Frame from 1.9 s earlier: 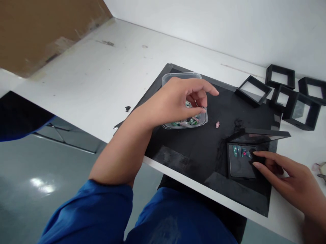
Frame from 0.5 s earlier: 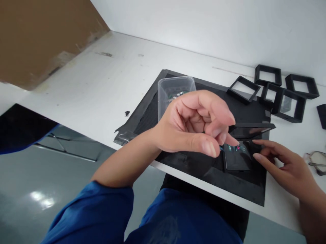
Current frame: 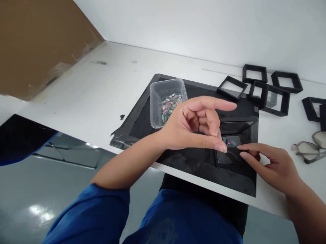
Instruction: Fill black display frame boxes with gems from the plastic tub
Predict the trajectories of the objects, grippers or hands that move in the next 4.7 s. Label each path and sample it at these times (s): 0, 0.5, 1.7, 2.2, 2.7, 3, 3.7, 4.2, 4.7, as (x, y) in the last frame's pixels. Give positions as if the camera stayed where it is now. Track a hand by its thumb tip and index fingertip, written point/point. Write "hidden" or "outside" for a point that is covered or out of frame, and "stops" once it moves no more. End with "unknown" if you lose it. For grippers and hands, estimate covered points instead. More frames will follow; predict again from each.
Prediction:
small pink and dark blue gem: hidden hidden (252, 169) (243, 142) (236, 139) (236, 140) (238, 142) (237, 141) (236, 140)
left hand: (225, 154)/(232, 116) (257, 173)/(257, 148) (256, 188)/(265, 158) (240, 162)/(228, 155) (234, 159)/(221, 151) (233, 156)/(222, 149) (239, 148)/(229, 147) (238, 151)/(227, 149) (237, 147)/(226, 146)
right hand: (242, 155)/(238, 150) (250, 163)/(246, 158) (249, 175)/(252, 165) (242, 149)/(241, 142) (238, 146)/(237, 141) (239, 146)/(236, 143) (235, 147)/(230, 140) (234, 145)/(230, 142) (240, 145)/(235, 140)

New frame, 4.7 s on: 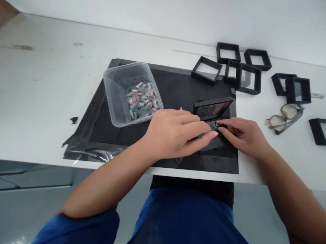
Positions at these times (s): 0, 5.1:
left hand: (215, 132)/(204, 133) (128, 80)/(143, 59)
right hand: (221, 129)/(215, 125) (237, 129)/(235, 125)

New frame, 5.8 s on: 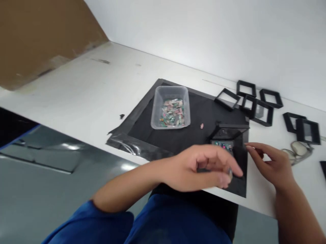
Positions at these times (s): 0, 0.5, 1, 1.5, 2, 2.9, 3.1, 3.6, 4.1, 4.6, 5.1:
long teal and gold gem: (230, 175) (250, 183) (241, 171) (239, 172) (239, 162) (218, 159) (218, 158) (220, 157) stops
left hand: (231, 183)/(239, 182) (250, 187)/(239, 172) (246, 178)/(222, 164) (249, 179)/(222, 163) (233, 203)/(212, 179) (217, 170)/(210, 172) (218, 175)/(209, 175) (218, 176)/(205, 178) (163, 140)/(163, 133) (166, 123)/(177, 118) (176, 124)/(186, 128)
right hand: (249, 148)/(246, 146) (247, 184)/(244, 169) (238, 180)/(238, 168) (236, 179)/(233, 166) (238, 168)/(235, 157) (224, 163)/(217, 161) (223, 162)/(216, 157) (223, 161)/(220, 155) (232, 157)/(230, 151) (235, 155)/(234, 152) (236, 157)/(235, 152)

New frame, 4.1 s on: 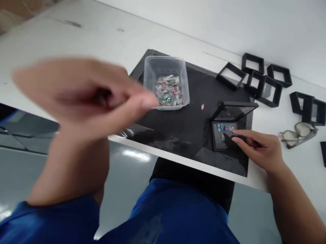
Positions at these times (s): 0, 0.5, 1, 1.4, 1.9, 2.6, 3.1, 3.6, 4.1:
clear plastic tub of gems: (166, 83) (166, 83) (166, 83) (173, 100) (169, 96) (169, 100) (167, 99) (171, 99) (168, 95)
left hand: (156, 118)/(157, 113) (161, 102)/(174, 98) (172, 102)/(184, 107) (166, 84)/(178, 92) (155, 86)/(161, 90) (162, 75)/(178, 74) (165, 78)/(181, 74) (179, 98)/(181, 93) (170, 90)/(183, 71)

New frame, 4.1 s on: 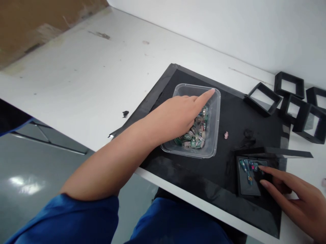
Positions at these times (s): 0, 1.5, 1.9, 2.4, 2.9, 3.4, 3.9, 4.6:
teal patterned gem: hidden hidden hidden (237, 121) hidden outside outside (294, 238)
left hand: (193, 114)/(210, 92) (202, 123)/(198, 113) (203, 112)/(203, 110) (244, 128)/(247, 97) unknown
right hand: (264, 185)/(259, 169) (263, 189)/(259, 169) (263, 187)/(259, 169) (263, 187)/(258, 168) (280, 192)/(273, 174) outside outside (295, 240)/(293, 237)

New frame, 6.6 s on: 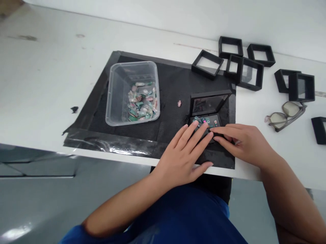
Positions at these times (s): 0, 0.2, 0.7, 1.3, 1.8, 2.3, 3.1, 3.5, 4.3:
teal patterned gem: hidden hidden hidden (209, 139) (211, 142) (205, 137) (203, 133) stops
left hand: (212, 163)/(212, 133) (212, 163)/(213, 133) (213, 163)/(209, 132) (209, 163)/(211, 142) (207, 151)/(208, 138) (207, 149)/(207, 141) (201, 148)/(204, 137) (139, 112)/(147, 115) (145, 101)/(154, 104)
right hand: (218, 137)/(210, 134) (217, 137)/(210, 135) (212, 138)/(209, 139) (216, 131)/(210, 128) (214, 134)/(211, 133) (211, 136)/(214, 138) (207, 130)/(213, 137) (218, 131)/(221, 135) (215, 130)/(217, 132)

